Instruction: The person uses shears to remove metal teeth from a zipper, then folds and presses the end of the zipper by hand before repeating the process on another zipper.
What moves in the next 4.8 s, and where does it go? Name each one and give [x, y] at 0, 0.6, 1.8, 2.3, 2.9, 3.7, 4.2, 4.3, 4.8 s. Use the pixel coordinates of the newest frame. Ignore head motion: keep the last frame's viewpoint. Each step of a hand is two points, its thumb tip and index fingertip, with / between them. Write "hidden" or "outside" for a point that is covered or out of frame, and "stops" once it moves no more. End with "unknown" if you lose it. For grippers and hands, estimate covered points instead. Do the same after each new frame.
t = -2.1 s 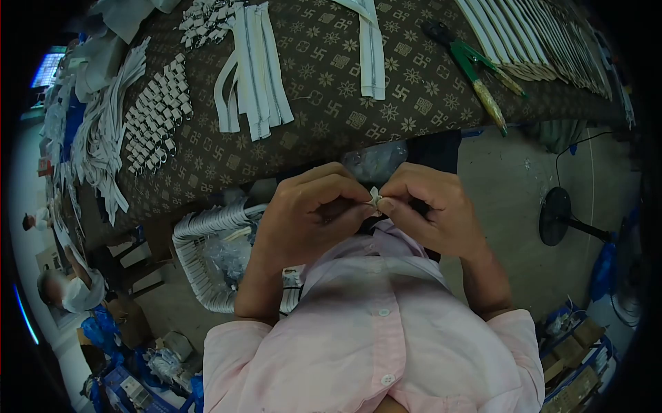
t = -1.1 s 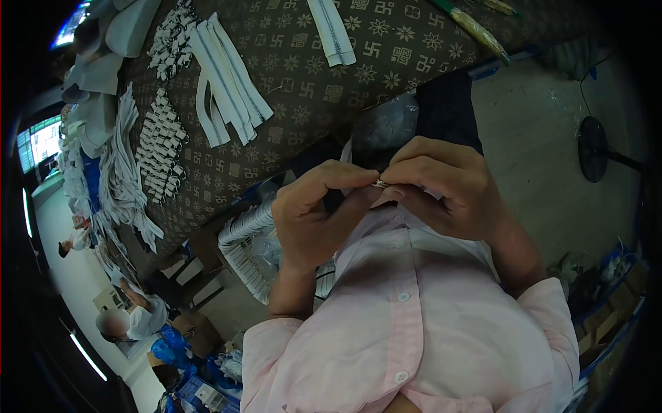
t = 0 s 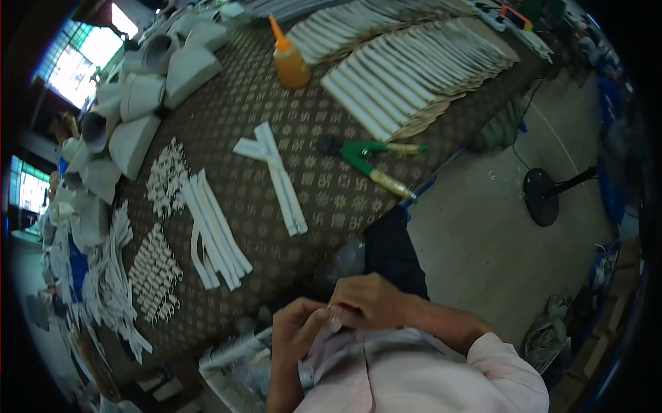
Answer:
white zipper with metal teeth: [334, 321] [332, 312] [289, 303] [285, 303] [289, 303] [297, 299] [290, 301] [290, 297] [302, 311]
green-handled shears: [361, 157] [361, 157] [373, 260] [351, 294] [356, 297] [368, 299] [396, 268] [381, 277] [328, 265]
left hand: [325, 309]/[325, 310] [323, 301]/[324, 297] [292, 299]/[301, 296] [291, 300]/[298, 299] [296, 301]/[303, 304] [305, 295]/[311, 301] [299, 299]/[305, 301] [297, 296]/[304, 293] [285, 298]/[295, 276]
right hand: [337, 312]/[342, 306] [327, 302]/[331, 295] [381, 291]/[372, 259] [374, 319]/[362, 285] [388, 316]/[369, 289] [392, 319]/[376, 301] [406, 301]/[396, 272] [406, 300]/[393, 271] [323, 315]/[318, 294]

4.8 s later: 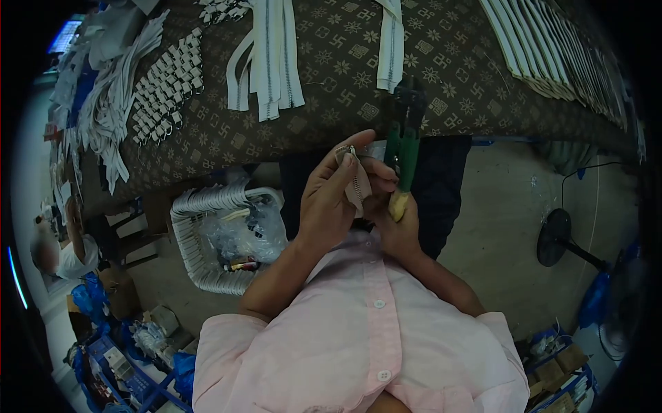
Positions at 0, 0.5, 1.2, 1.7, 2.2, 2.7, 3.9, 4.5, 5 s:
white zipper with metal teeth: [356, 184] [388, 215] [337, 162] [334, 165] [338, 163] [340, 159] [330, 166] stops
green-handled shears: [402, 148] [419, 145] [414, 200] [402, 204] [401, 201] [401, 199] [410, 204] stops
left hand: [345, 157]/[370, 136] [363, 200]/[398, 156] [346, 163]/[362, 162] [344, 161]/[355, 161] [350, 161]/[360, 162] [351, 157]/[360, 159] [341, 166]/[351, 167] stops
right hand: [367, 203]/[374, 175] [410, 211]/[390, 202] [411, 251]/[406, 207] [408, 253]/[403, 206] [411, 247]/[410, 201] [412, 242]/[411, 196] [437, 249]/[438, 197] [440, 254]/[436, 205] [437, 251]/[432, 206]

